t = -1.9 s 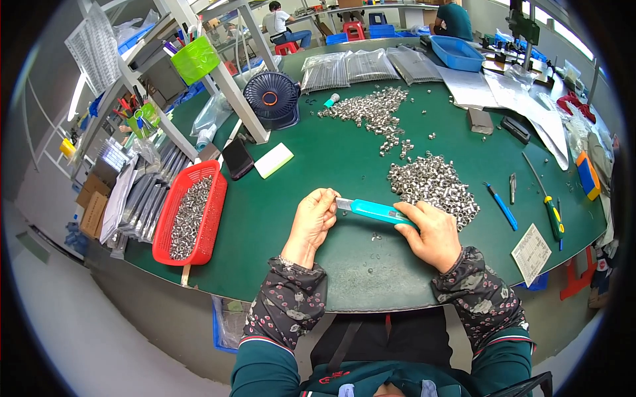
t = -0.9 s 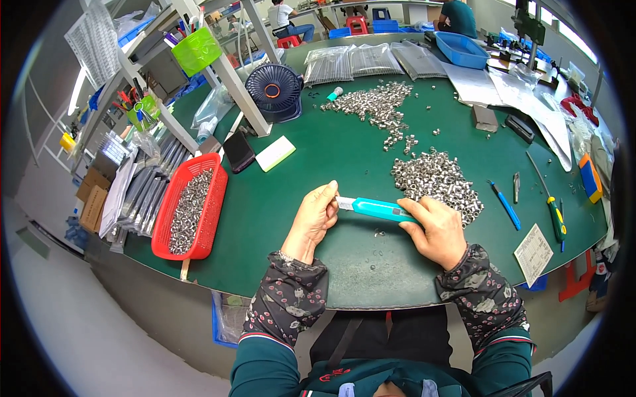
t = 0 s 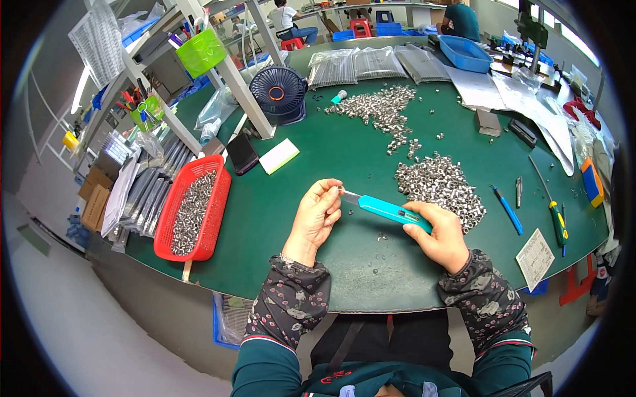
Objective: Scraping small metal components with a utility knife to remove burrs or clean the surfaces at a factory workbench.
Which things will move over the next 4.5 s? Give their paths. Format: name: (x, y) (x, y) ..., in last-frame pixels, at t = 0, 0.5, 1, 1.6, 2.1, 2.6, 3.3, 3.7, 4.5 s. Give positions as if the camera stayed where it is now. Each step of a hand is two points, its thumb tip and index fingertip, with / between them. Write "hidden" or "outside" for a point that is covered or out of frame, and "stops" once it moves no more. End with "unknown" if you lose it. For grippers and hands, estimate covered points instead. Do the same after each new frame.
teal utility knife: (387, 210) (386, 206) (399, 192) (389, 209) (393, 203) (388, 212) (404, 196) (389, 210) (428, 166)
right hand: (408, 227)/(409, 208) (410, 227)/(412, 205) (421, 217)/(420, 194) (408, 225)/(412, 209) (410, 224)/(415, 206) (407, 228)/(411, 211) (419, 219)/(425, 200) (408, 228)/(413, 210) (439, 196)/(444, 181)

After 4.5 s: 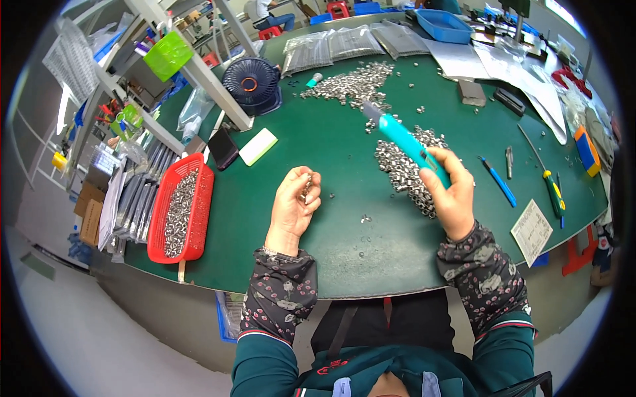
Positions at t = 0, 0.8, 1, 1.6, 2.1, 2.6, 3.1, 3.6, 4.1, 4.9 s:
teal utility knife: (406, 142) (404, 140) (399, 154) (374, 185) (379, 176) (376, 184) (373, 191) (372, 192) (368, 191) (374, 186)
small metal component: hidden (393, 181) (340, 168) (323, 172) (321, 172) (324, 172) (323, 179) (325, 183) (325, 184) (321, 172)
left hand: (306, 173)/(308, 173) (389, 186)/(384, 183) (334, 169)/(338, 169) (314, 173)/(320, 172) (315, 172)/(321, 174) (316, 173)/(323, 167) (315, 174)/(324, 176) (318, 171)/(326, 184) (319, 170)/(322, 190) (310, 172)/(318, 168)
right hand: (421, 172)/(425, 156) (419, 168)/(427, 150) (416, 178)/(422, 158) (396, 203)/(399, 181) (400, 195)/(405, 174) (398, 201)/(401, 180) (396, 206)/(395, 189) (396, 205)/(398, 188) (399, 203)/(399, 184) (397, 202)/(400, 182)

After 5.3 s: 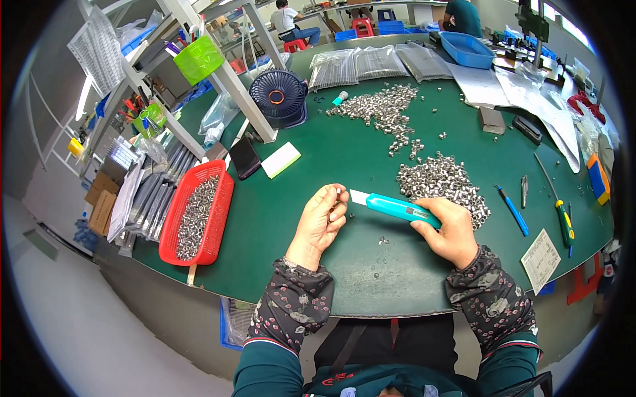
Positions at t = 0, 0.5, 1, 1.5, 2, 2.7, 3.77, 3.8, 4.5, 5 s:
teal utility knife: (396, 207) (393, 212) (401, 196) (405, 196) (408, 197) (451, 141) (399, 197) (398, 199) (394, 209) (393, 214)
small metal component: hidden hidden hidden hidden hidden hidden (337, 189) (338, 189) (346, 191) (346, 199)
left hand: (333, 190)/(342, 187) (340, 194)/(346, 190) (331, 185)/(342, 196) (319, 185)/(327, 196) (166, 177)/(182, 177) (381, 176)/(381, 163) (331, 188)/(339, 189) (329, 187)/(337, 187) (340, 189)/(346, 189) (341, 192)/(347, 196)
right hand: (415, 225)/(420, 205) (414, 228)/(416, 209) (422, 217)/(427, 198) (429, 214)/(430, 196) (430, 215)/(431, 197) (461, 176)/(457, 169) (418, 216)/(420, 200) (418, 218)/(420, 203) (413, 225)/(416, 212) (412, 227)/(413, 215)

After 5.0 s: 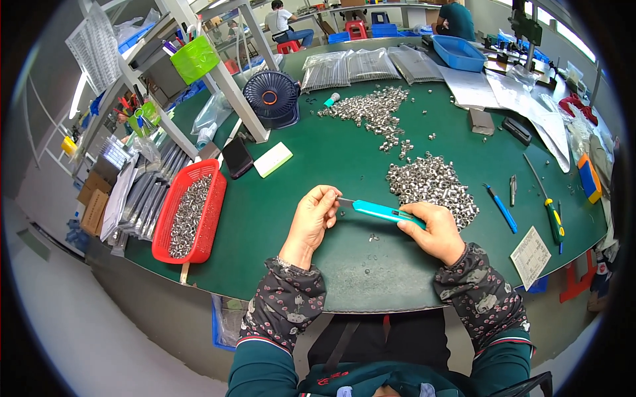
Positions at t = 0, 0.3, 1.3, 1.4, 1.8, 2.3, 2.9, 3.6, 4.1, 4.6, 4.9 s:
teal utility knife: (383, 212) (381, 212) (379, 212) (379, 212) (392, 195) (392, 186) (385, 202) (380, 212) (386, 199) (392, 186) (393, 194)
left hand: (331, 191)/(338, 195) (332, 190)/(338, 199) (331, 188)/(338, 204) (331, 187)/(336, 206) (328, 187)/(331, 209) (329, 189)/(331, 191) (324, 190)/(331, 194) (325, 188)/(333, 194) (326, 187)/(334, 201) (325, 185)/(331, 197) (325, 188)/(330, 188)
right hand: (401, 225)/(402, 213) (401, 225)/(405, 211) (404, 226)/(408, 209) (404, 226)/(408, 208) (416, 215)/(419, 195) (421, 213)/(418, 188) (408, 222)/(411, 202) (402, 228)/(404, 209) unknown

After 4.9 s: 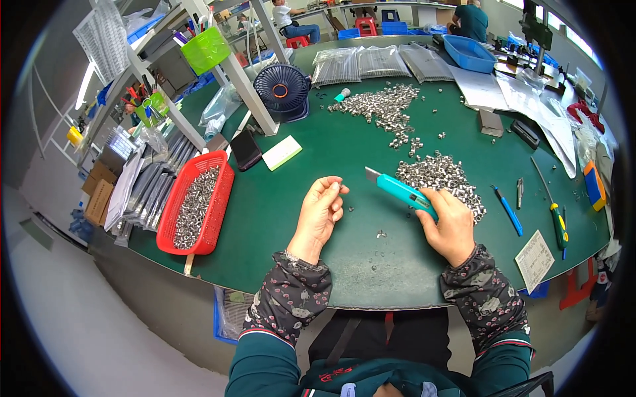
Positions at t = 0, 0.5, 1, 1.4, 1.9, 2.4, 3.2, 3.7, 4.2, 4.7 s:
teal utility knife: (401, 192) (395, 201) (388, 207) (385, 207) (392, 201) (389, 209) (387, 207) (425, 157) (435, 152) (422, 163)
left hand: (334, 182)/(339, 184) (332, 182)/(338, 181) (337, 184)/(342, 185) (334, 184)/(342, 189) (334, 184)/(338, 181) (341, 187)/(345, 184) (339, 185)/(344, 183) (324, 183)/(331, 185) (397, 206)/(387, 199) (364, 181)/(363, 179)
right hand: (422, 213)/(426, 194) (415, 221)/(418, 202) (410, 224)/(408, 212) (409, 224)/(411, 206) (412, 220)/(415, 202) (409, 227)/(408, 212) (408, 224)/(408, 208) (438, 186)/(445, 168) (443, 178)/(451, 164) (435, 188)/(441, 171)

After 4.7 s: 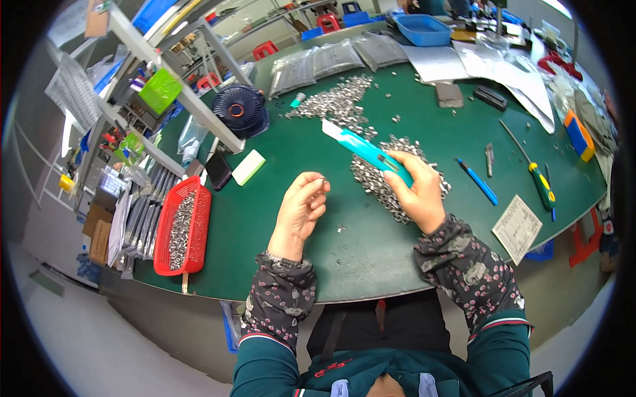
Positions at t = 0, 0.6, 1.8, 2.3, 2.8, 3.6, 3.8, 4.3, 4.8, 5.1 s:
teal utility knife: (369, 152) (354, 196) (348, 198) (352, 190) (350, 193) (350, 195) (351, 195) (350, 198) (352, 196) (359, 177)
small metal component: (324, 179) (299, 184) (308, 189) (300, 188) (301, 183) (303, 182) (305, 183) (307, 184) (310, 187) (304, 183)
left hand: (319, 181)/(319, 179) (295, 185)/(299, 179) (301, 184)/(309, 190) (293, 180)/(303, 194) (295, 183)/(301, 179) (297, 184)/(302, 180) (299, 185)/(302, 180) (302, 186)/(304, 179) (308, 189)/(308, 183) (300, 185)/(303, 180)
right hand: (387, 174)/(391, 156) (373, 210)/(373, 195) (374, 211)/(373, 191) (377, 206)/(375, 188) (376, 208)/(375, 189) (375, 209)/(374, 192) (375, 209)/(374, 192) (373, 211)/(374, 194) (375, 208)/(376, 192) (383, 197)/(381, 177)

